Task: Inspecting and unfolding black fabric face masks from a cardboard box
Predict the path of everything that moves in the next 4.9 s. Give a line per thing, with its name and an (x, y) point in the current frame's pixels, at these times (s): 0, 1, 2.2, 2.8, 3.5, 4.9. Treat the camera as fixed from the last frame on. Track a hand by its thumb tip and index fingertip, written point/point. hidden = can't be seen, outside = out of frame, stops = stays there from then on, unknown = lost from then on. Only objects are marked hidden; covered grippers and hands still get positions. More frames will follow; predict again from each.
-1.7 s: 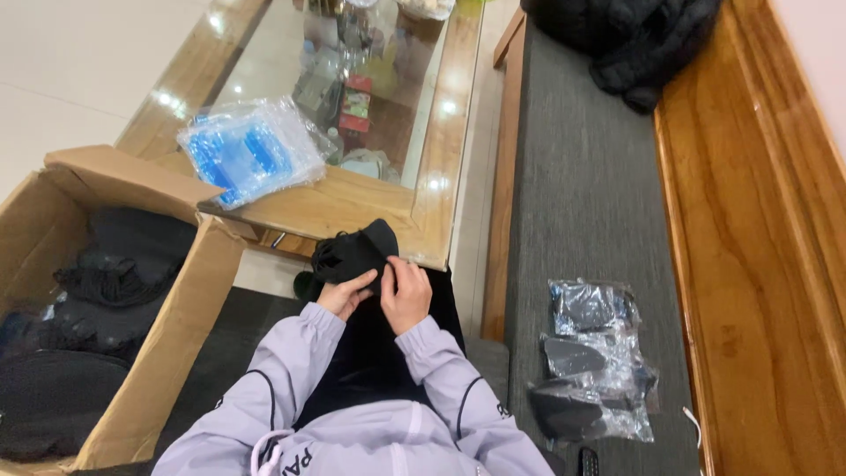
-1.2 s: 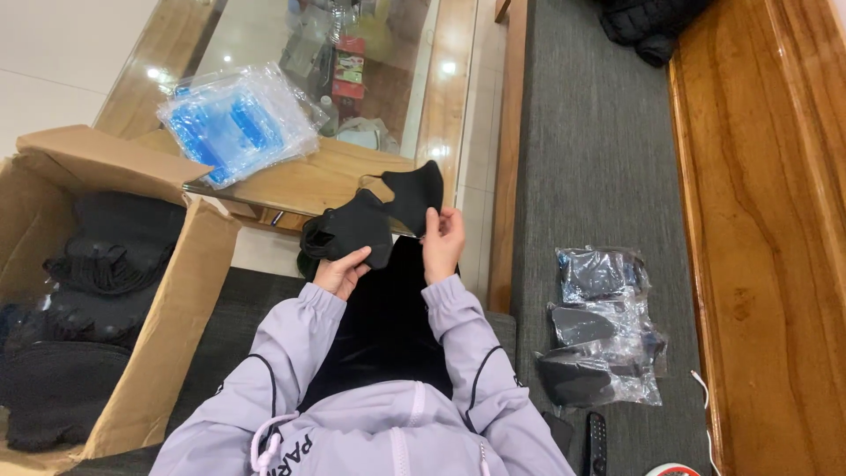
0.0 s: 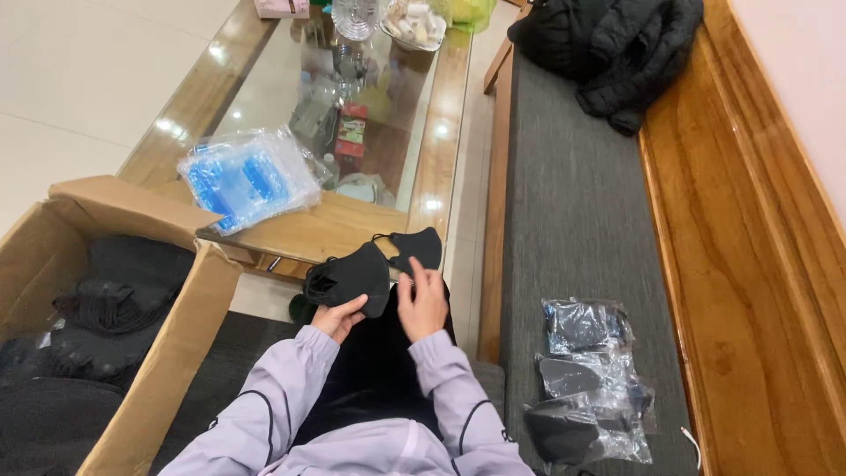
black fabric face mask: hidden (360, 276) (417, 243) (418, 252) stops
right hand: (403, 277)/(411, 258) (379, 294)/(391, 267) (425, 266)/(426, 264) (429, 269)/(442, 256) (426, 269)/(433, 256) (382, 284)/(391, 254)

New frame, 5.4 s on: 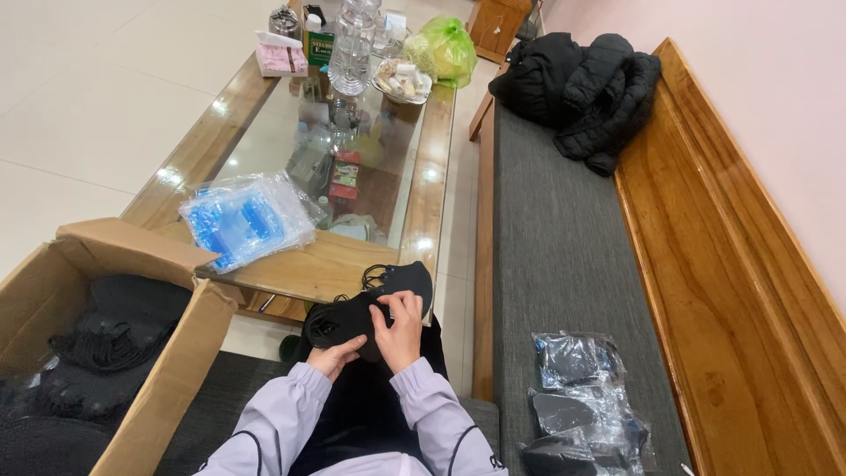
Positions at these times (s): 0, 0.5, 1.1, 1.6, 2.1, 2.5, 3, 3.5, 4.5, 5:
black fabric face mask: (352, 320) (343, 309) (409, 282) (408, 286) (409, 284) (410, 285) (411, 285) (411, 285) (411, 285) hidden
black fabric face mask: hidden hidden hidden hidden hidden hidden hidden hidden (342, 311) (408, 278)
left hand: (371, 338)/(349, 321) (362, 326)/(341, 314) stops
right hand: (371, 306)/(377, 305) (365, 329)/(364, 322) (414, 304)/(420, 301) (416, 305)/(434, 288) (415, 303)/(423, 288) (415, 304)/(423, 288) (404, 302)/(410, 289) (369, 321)/(384, 289) (367, 327)/(367, 317) (409, 301)/(413, 297)

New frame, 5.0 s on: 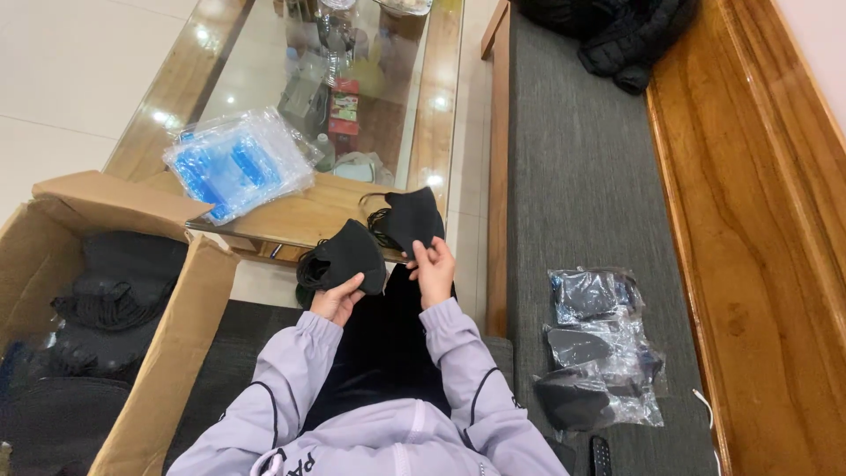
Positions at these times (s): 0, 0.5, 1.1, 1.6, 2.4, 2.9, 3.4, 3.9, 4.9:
black fabric face mask: hidden hidden hidden hidden hidden (359, 268) (359, 271) (350, 257) (420, 227)
left hand: (365, 273)/(350, 253) (366, 274)/(352, 255) (368, 277)/(351, 257) (368, 276)/(353, 257) (368, 274)/(354, 257) (386, 285)/(365, 264) (386, 288)/(364, 265) (374, 273)/(355, 260) (367, 271)/(354, 253)
right hand: (416, 243)/(420, 238) (422, 243)/(439, 232) (417, 247)/(427, 232) (417, 246)/(427, 230) (373, 270)/(384, 240) (378, 257)/(384, 225) (382, 251)/(386, 252) (376, 270)/(377, 257) (429, 243)/(442, 231)

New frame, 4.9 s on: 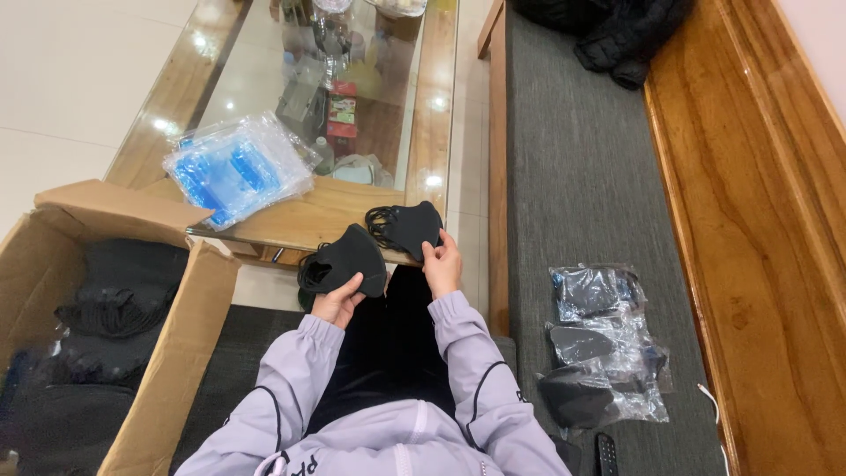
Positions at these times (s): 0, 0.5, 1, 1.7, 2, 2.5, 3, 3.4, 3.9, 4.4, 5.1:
black fabric face mask: hidden hidden hidden hidden (356, 272) (355, 272) (345, 263) (355, 250) (417, 227) stops
left hand: (364, 273)/(350, 255) (365, 277)/(348, 260) (366, 276)/(347, 259) (373, 280)/(354, 263) (379, 287)/(361, 267) (378, 286)/(363, 267) (366, 274)/(350, 262) stops
right hand: (425, 243)/(439, 231) (422, 245)/(433, 229) (404, 249)/(410, 237) (376, 266)/(390, 233) (378, 261)/(378, 236) (375, 262)/(379, 253) (368, 278)/(371, 263) (378, 269)/(373, 264) (423, 245)/(432, 239) (421, 246)/(435, 231) (404, 248)/(412, 237)

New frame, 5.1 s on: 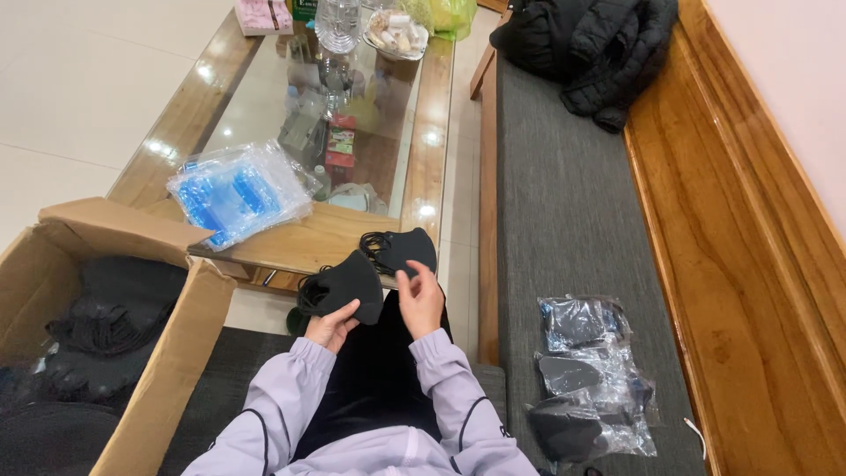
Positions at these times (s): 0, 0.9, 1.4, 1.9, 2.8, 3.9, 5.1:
black fabric face mask: hidden (354, 292) (354, 295) (340, 282) (412, 254) stops
left hand: (360, 302)/(346, 283) (375, 312)/(354, 293) (378, 314)/(355, 294) (358, 297)/(339, 285) (359, 302)/(351, 287) (362, 303)/(349, 289) (372, 311)/(354, 293)
right hand: (399, 273)/(407, 262) (376, 285)/(381, 257) (378, 276)/(376, 274) (364, 301)/(365, 286) (419, 273)/(429, 265) (400, 275)/(434, 256) (374, 286)/(380, 255)

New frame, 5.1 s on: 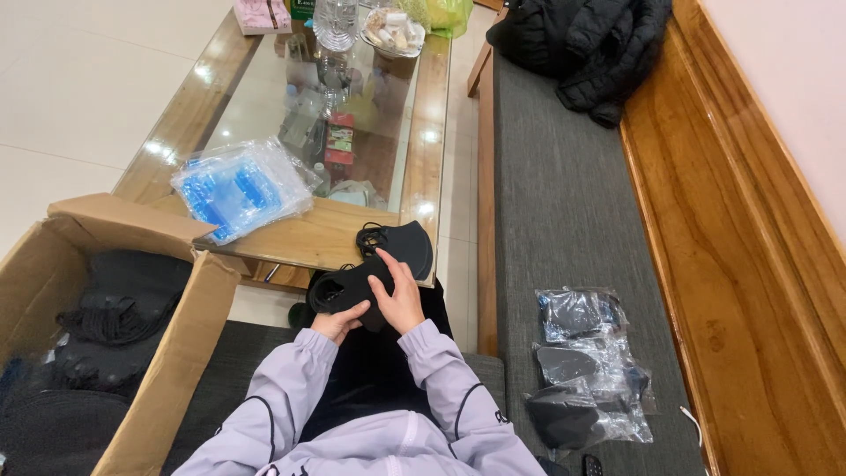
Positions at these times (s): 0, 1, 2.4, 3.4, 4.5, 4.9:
black fabric face mask: (356, 286) (342, 282) (406, 250) stops
right hand: (371, 279)/(377, 248) (366, 288)/(368, 282) (412, 263)/(423, 251) (366, 290)/(384, 259) (371, 273)/(374, 271) (367, 292)/(367, 280)

